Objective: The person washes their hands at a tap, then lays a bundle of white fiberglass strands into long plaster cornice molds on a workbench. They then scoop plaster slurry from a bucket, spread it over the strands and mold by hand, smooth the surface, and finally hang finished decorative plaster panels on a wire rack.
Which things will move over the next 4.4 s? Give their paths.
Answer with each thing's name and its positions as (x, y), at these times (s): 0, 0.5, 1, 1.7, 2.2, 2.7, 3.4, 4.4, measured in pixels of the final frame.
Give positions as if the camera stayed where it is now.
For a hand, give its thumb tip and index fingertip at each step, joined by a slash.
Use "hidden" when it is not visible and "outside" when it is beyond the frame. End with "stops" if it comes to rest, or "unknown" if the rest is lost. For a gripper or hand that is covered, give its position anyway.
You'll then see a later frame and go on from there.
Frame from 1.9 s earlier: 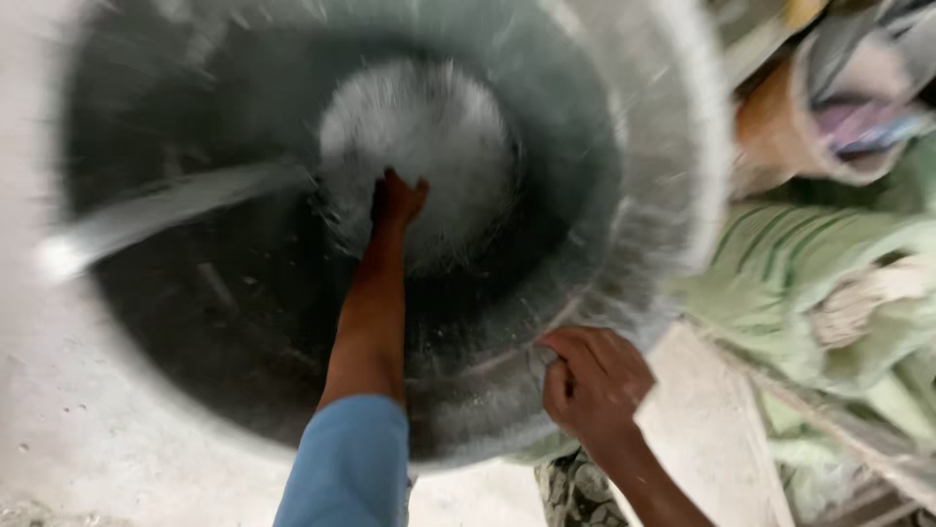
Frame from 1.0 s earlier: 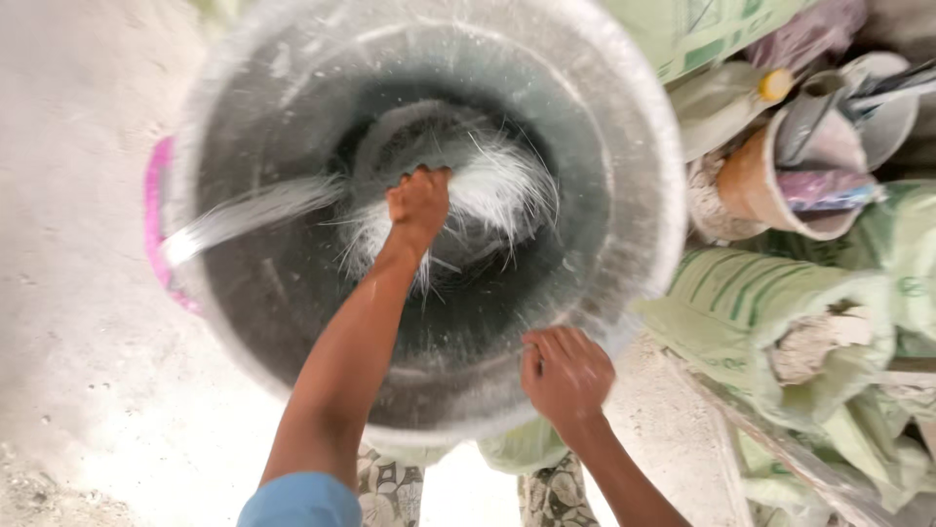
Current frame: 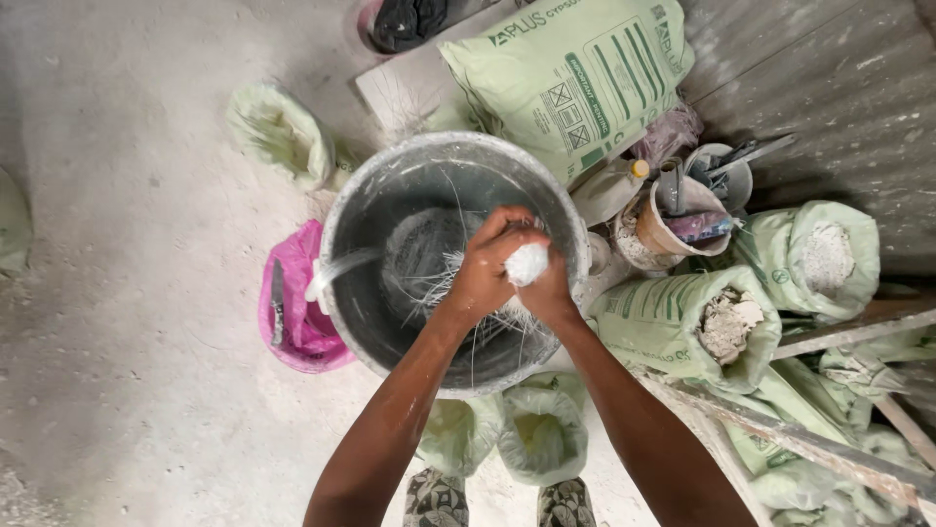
bundle of white fiberglass strands: (515, 272) (537, 263) (756, 138) outside outside outside outside outside
left hand: (540, 264)/(550, 236) (534, 320)/(542, 281) (499, 270)/(495, 272) outside outside outside outside outside
right hand: (506, 263)/(513, 239) (539, 264)/(537, 239) (735, 148)/(800, 119) outside outside outside outside outside

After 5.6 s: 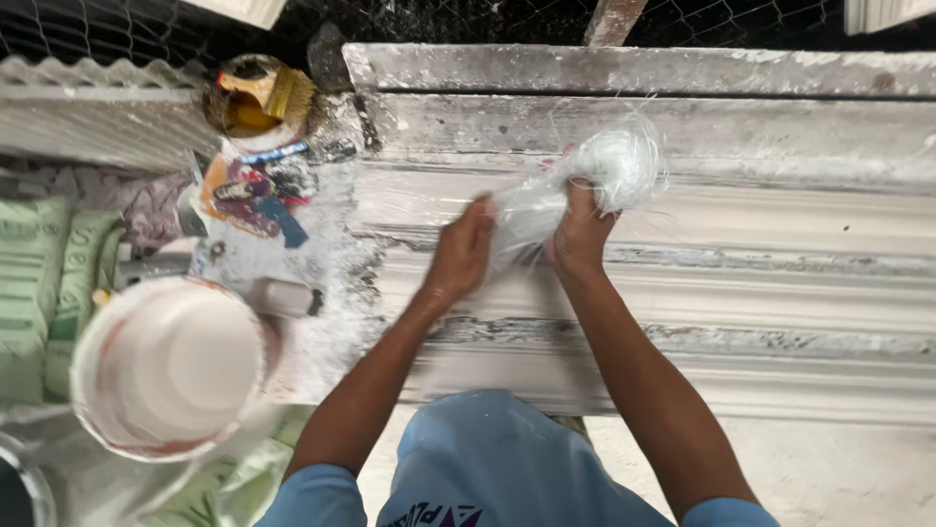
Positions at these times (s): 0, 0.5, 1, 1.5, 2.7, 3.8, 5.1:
bundle of white fiberglass strands: (578, 179) (803, 107) (798, 131) (722, 191) (783, 191) (822, 204) (935, 212)
left hand: (480, 210)/(485, 202) (418, 196)/(394, 183) (504, 213)/(505, 210) (583, 244)/(587, 241) (643, 237)/(638, 253) (746, 246)/(734, 235) (763, 257)/(759, 254)
right hand: (580, 174)/(614, 154) (808, 92)/(813, 96) (820, 106)/(800, 126) (723, 180)/(729, 164) (791, 181)/(799, 167) (840, 194)/(830, 192) outside

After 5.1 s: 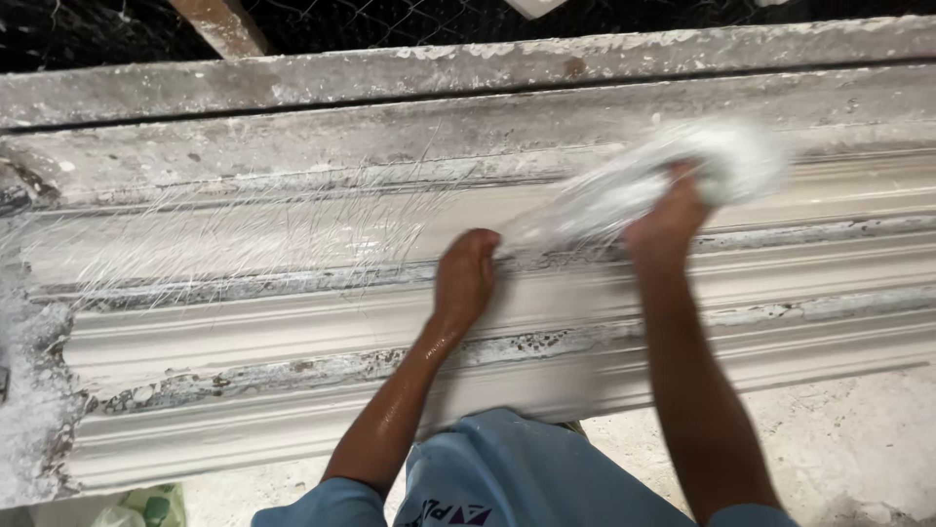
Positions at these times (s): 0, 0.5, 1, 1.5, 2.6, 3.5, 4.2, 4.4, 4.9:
bundle of white fiberglass strands: (665, 173) (628, 182) (691, 179) (845, 137) outside (872, 169) outside outside outside
left hand: (492, 243)/(498, 238) (542, 244)/(544, 249) (617, 234)/(612, 227) (583, 208)/(556, 193) (620, 235)/(602, 220) (807, 237)/(801, 232) (838, 228)/(829, 231) (807, 217)/(797, 221) outside
right hand: (690, 167)/(702, 160) (612, 216)/(633, 172) (688, 182)/(687, 170) (864, 137)/(833, 126) outside (923, 153)/(904, 148) outside outside outside

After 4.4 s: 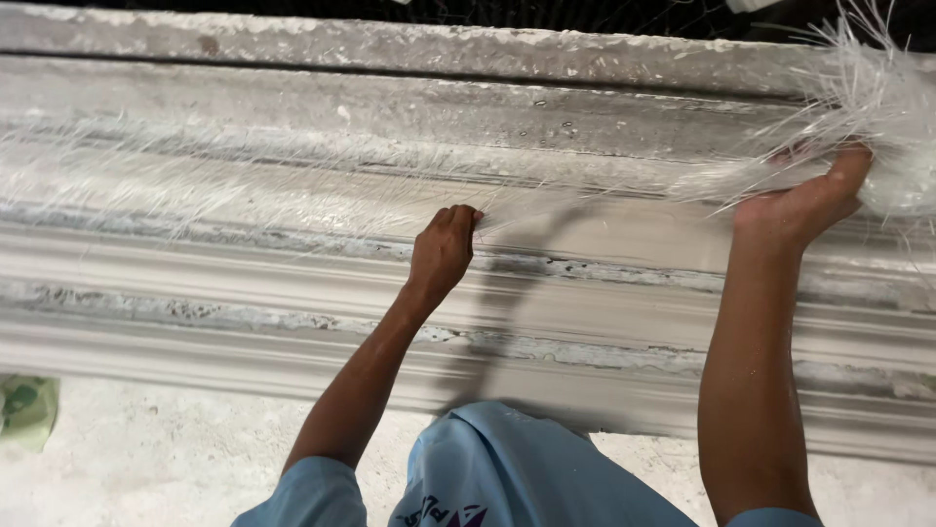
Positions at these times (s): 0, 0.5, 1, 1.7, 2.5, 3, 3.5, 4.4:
bundle of white fiberglass strands: (848, 146) (927, 211) outside (909, 202) (660, 210) outside (901, 115) outside
left hand: (476, 216)/(472, 220) (553, 194)/(548, 190) (682, 193)/(675, 189) (501, 222)/(501, 221) (524, 225)/(506, 202) (488, 205)/(481, 189) (548, 218)/(551, 218) (435, 183)/(443, 183)
right hand: (845, 143)/(833, 134) outside/(928, 202) outside (906, 201)/(899, 191) (688, 205)/(679, 196) outside/(933, 102) (890, 126)/(857, 126) outside

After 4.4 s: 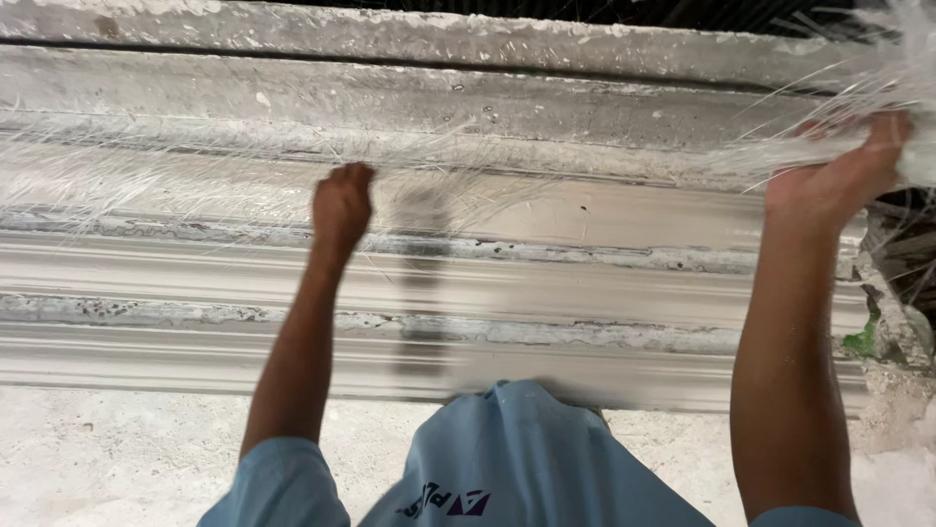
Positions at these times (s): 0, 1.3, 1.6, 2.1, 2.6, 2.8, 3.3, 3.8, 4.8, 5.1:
bundle of white fiberglass strands: (870, 117) (909, 132) (913, 172) outside outside outside outside outside outside outside
left hand: (361, 175)/(370, 176) (627, 235)/(626, 232) (695, 227)/(676, 211) (618, 219)/(584, 224) (689, 235)/(672, 243) (643, 224)/(621, 226) (697, 237)/(676, 233) (770, 251)/(753, 256) (854, 238)/(833, 243) (790, 230)/(767, 239)
right hand: (874, 113)/(873, 105) (874, 154)/(862, 141) (888, 168)/(873, 165) outside outside outside outside outside outside outside

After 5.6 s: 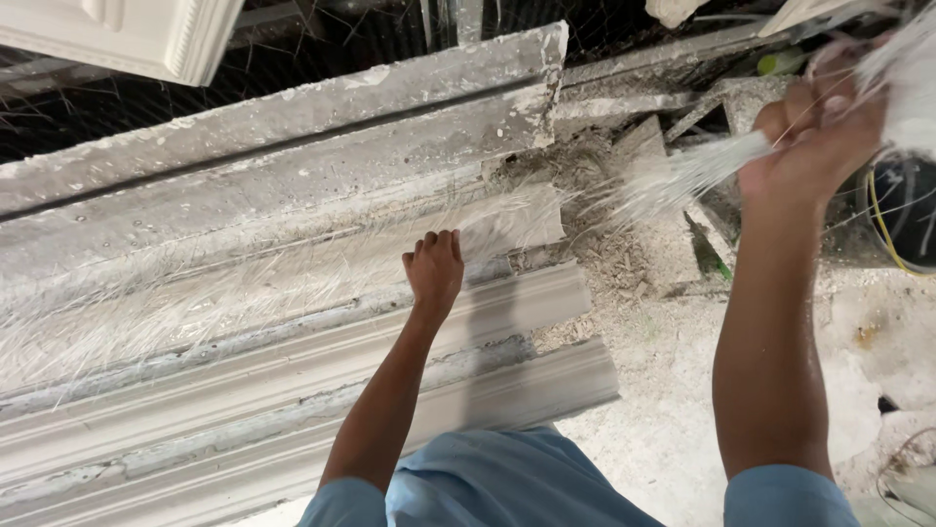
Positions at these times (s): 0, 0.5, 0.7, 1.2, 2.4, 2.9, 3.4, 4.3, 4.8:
bundle of white fiberglass strands: (856, 95) (719, 104) (665, 121) (652, 99) outside (814, 139) (683, 141) (608, 103) (436, 153)
left hand: (456, 233)/(450, 245) (412, 250)/(408, 261) (389, 252)/(388, 259) (469, 244)/(471, 242) (513, 228)/(500, 232) (510, 220)/(499, 223) (535, 212)/(526, 193) (276, 279)/(257, 260) (252, 314)/(262, 319)
right hand: (884, 89)/(833, 93) (699, 106)/(672, 95) (645, 129)/(629, 119) (646, 100)/(609, 118) (923, 158)/(877, 171) (791, 138)/(773, 122) (659, 145)/(631, 146) (590, 120)/(566, 110) (414, 160)/(415, 147)

